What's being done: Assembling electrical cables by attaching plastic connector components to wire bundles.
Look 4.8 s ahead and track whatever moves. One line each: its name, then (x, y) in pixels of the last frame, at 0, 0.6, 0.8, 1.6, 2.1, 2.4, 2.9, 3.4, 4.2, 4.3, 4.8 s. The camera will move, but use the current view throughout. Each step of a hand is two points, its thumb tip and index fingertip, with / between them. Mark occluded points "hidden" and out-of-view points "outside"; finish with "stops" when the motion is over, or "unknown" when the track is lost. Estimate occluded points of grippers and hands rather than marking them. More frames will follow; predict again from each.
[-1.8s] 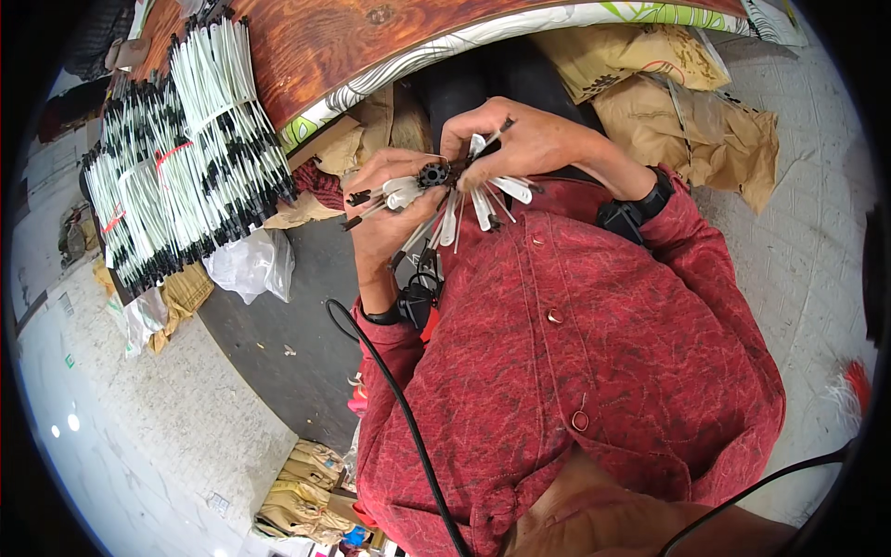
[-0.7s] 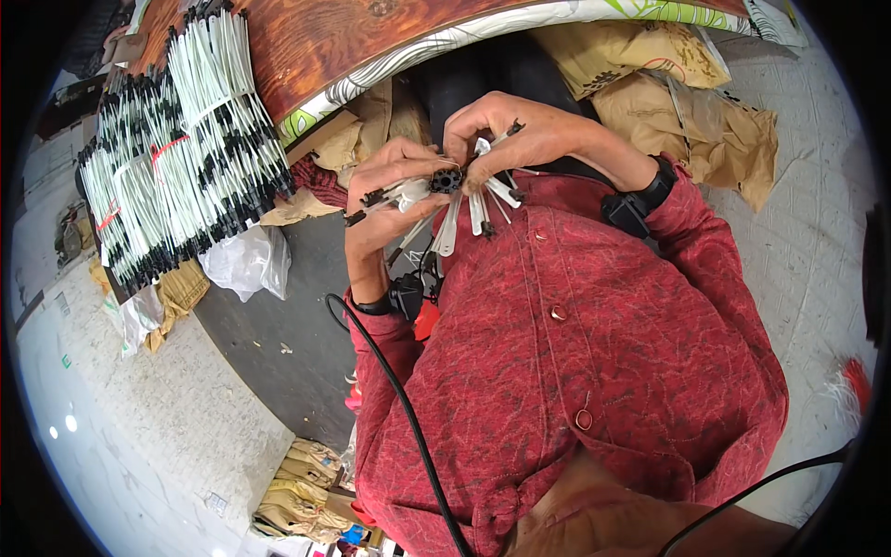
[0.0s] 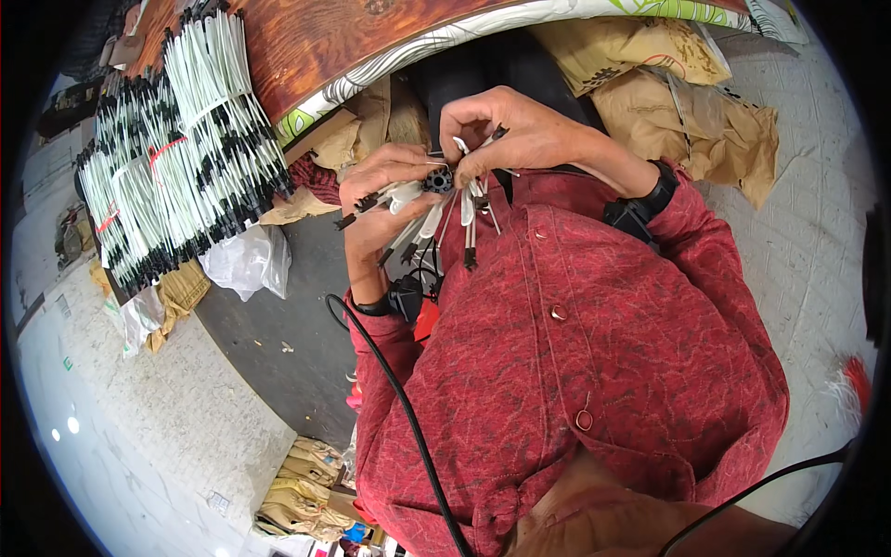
white umbrella rib assembly with black hub: (439, 188) (430, 185) (432, 184) (446, 186) (442, 170) (441, 162) (431, 149) (421, 149) (418, 157) (419, 154) (407, 160)
left hand: (445, 204)/(437, 171) (432, 195)/(419, 160) (434, 194)/(412, 137) (450, 191)/(385, 103) (438, 174)/(382, 109) (433, 170)/(391, 134) (422, 189)/(389, 162) (466, 197)/(409, 159) (450, 187)/(410, 150) (446, 176)/(411, 146) (422, 170)/(398, 149)
right hand: (461, 181)/(456, 162) (454, 175)/(450, 162) (458, 175)/(450, 160) (467, 185)/(441, 170) (463, 172)/(436, 154) (460, 166)/(437, 148) (452, 154)/(433, 134) (446, 158)/(425, 133) (443, 162)/(424, 133) (442, 161)/(424, 133) (456, 178)/(415, 140)

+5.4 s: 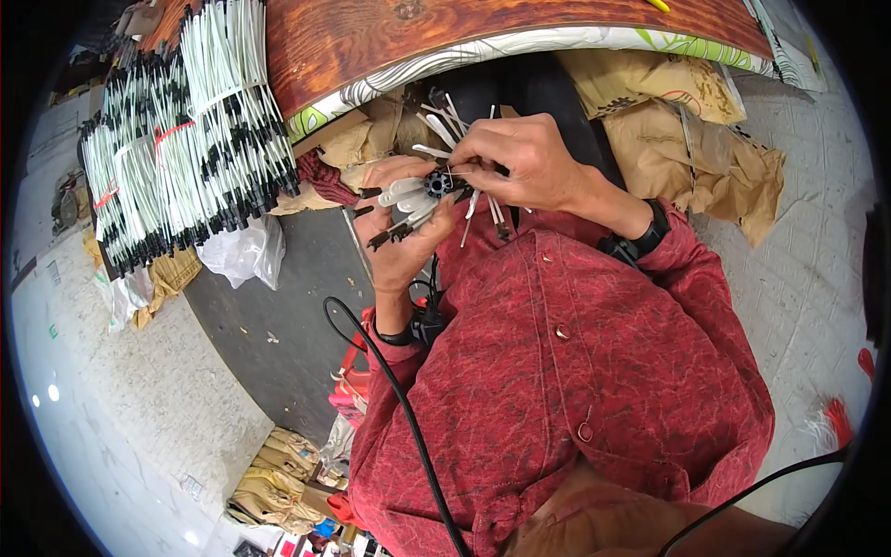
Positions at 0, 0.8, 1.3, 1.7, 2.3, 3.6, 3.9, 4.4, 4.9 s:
white umbrella rib assembly with black hub: (439, 184) (436, 177) (441, 172) (441, 172) (462, 161) (458, 161) (458, 153) (465, 167) (462, 161)
left hand: (450, 196)/(432, 166) (450, 187)/(429, 165) (460, 180)/(435, 158) (467, 178)/(438, 157) (485, 171)/(471, 155) (478, 159)/(457, 150) (481, 156)/(458, 148) (481, 174)/(467, 155) (478, 164)/(474, 155)
right hand: (469, 166)/(465, 157) (465, 171)/(467, 159) (473, 173)/(467, 159) (480, 167)/(479, 154) (505, 161)/(500, 144) (497, 161)/(501, 149) (511, 135)/(502, 128) (526, 139)/(528, 135) outside

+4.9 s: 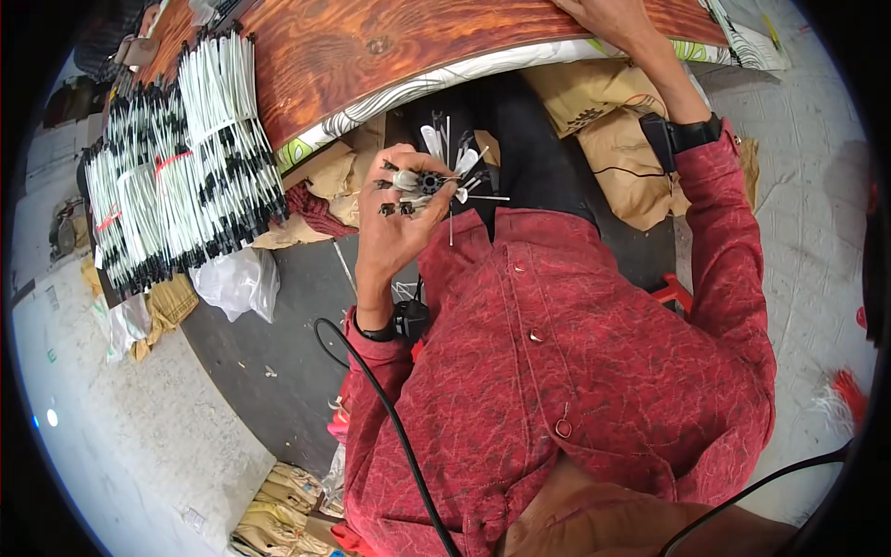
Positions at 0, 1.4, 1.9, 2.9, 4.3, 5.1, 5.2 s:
yellow-handled pliers: hidden (496, 150) (499, 149) (506, 163) (523, 187) (514, 170) (516, 162)
left hand: (447, 184)/(442, 176) (448, 187)/(439, 176) (457, 188)/(446, 172) (461, 190)/(446, 175) (458, 207)/(453, 178) (453, 195)/(443, 163) (451, 186)/(441, 155)
right hand: outside (541, 150)/(513, 133) (547, 149)/(525, 132) (522, 184)/(537, 158) (564, 214)/(550, 199) (547, 201)/(535, 166) (543, 185)/(531, 128)

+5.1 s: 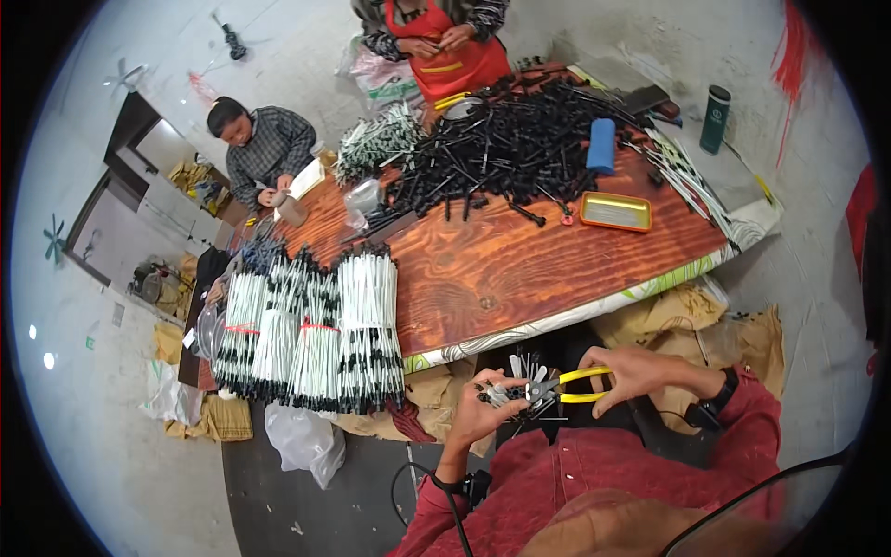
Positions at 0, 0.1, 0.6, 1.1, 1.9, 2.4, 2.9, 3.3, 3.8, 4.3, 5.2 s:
white umbrella rib assembly with black hub: (521, 390) (519, 384) (526, 402) (526, 409) (490, 388) (431, 346) (464, 272) (454, 293) (450, 309) stops
yellow-handled pliers: (569, 386) (570, 379) (580, 402) (580, 410) (559, 370) (530, 260) (546, 267) stops
left hand: (529, 406)/(525, 383) (528, 399)/(524, 378) (532, 419)/(533, 397) (536, 422)/(538, 399) (472, 386)/(466, 367) (394, 381)/(353, 351) (456, 295)/(455, 272) (431, 331)/(444, 308) (398, 352)/(417, 335) (302, 483)/(300, 471) (446, 484)/(448, 480)
right hand: (592, 406)/(587, 384) (590, 395)/(583, 357) (589, 406)/(593, 418) (590, 422)/(599, 421) (547, 388)/(560, 372) (537, 279)/(541, 272) (597, 295)/(598, 290) (604, 344)/(597, 341) (735, 534)/outside (722, 556)/outside (614, 454)/(609, 456)

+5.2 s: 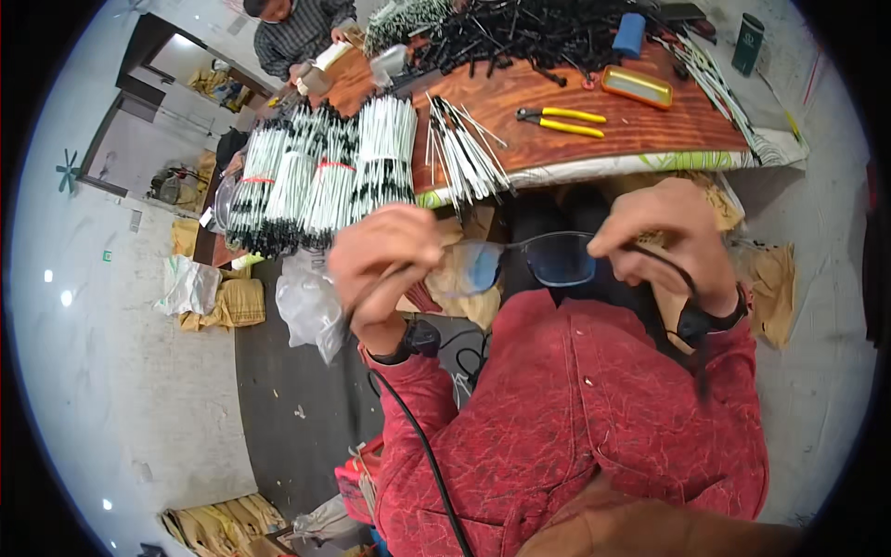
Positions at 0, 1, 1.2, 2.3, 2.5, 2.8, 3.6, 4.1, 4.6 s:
black-framed eyeglasses: (518, 262) (334, 151) (334, 142) (346, 149) stops
left hand: (428, 274)/(431, 264) (335, 184)/(329, 181) (339, 184)/(333, 180) (362, 204)/(357, 191) (363, 206)/(360, 192) (355, 208)/(353, 193) (365, 203)/(363, 190) (375, 187)/(375, 176) (406, 151)/(410, 133)
right hand: (617, 255)/(611, 255) (459, 94)/(444, 96) (445, 76)/(435, 81) unknown

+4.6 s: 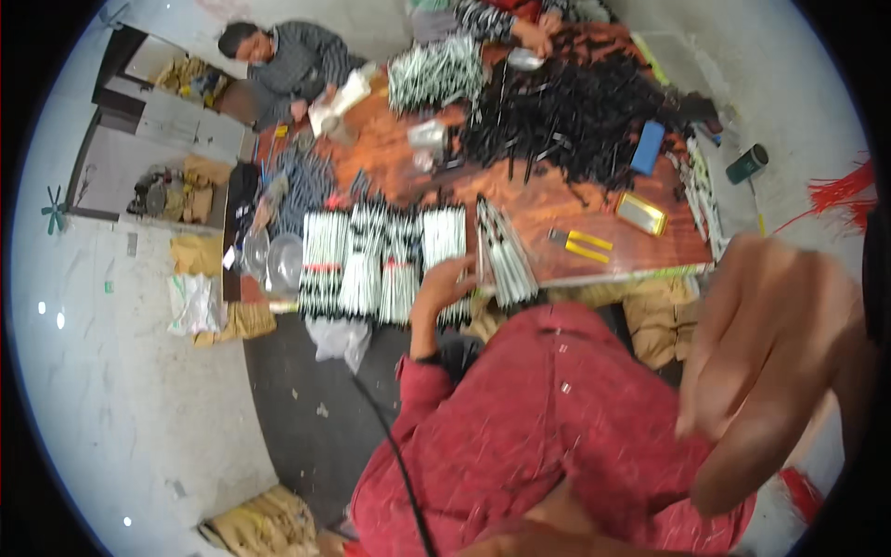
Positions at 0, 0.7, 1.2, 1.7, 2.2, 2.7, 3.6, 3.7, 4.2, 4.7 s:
bunch of loose white ribs: (699, 192) (699, 192) (699, 192) (699, 192) (699, 192) (691, 196) (701, 190) (693, 195) (651, 187) (661, 206)
left hand: (477, 284)/(475, 262) (344, 553)/outside (623, 239)/(632, 236) (605, 283)/(607, 279) (585, 278)/(589, 273) (615, 267)/(617, 262) (646, 240)/(641, 223) (662, 230)/(654, 215) (667, 205)/(663, 210) (675, 207)/(669, 210)
right hand: (772, 418)/(757, 421) (682, 282)/(657, 283) (686, 289)/(669, 287) (649, 309)/(640, 303) (637, 333)/(631, 329) (691, 235)/(699, 231) (703, 235)/(710, 228) (700, 237)/(707, 229) (652, 238)/(660, 223) (693, 282)/(694, 281)

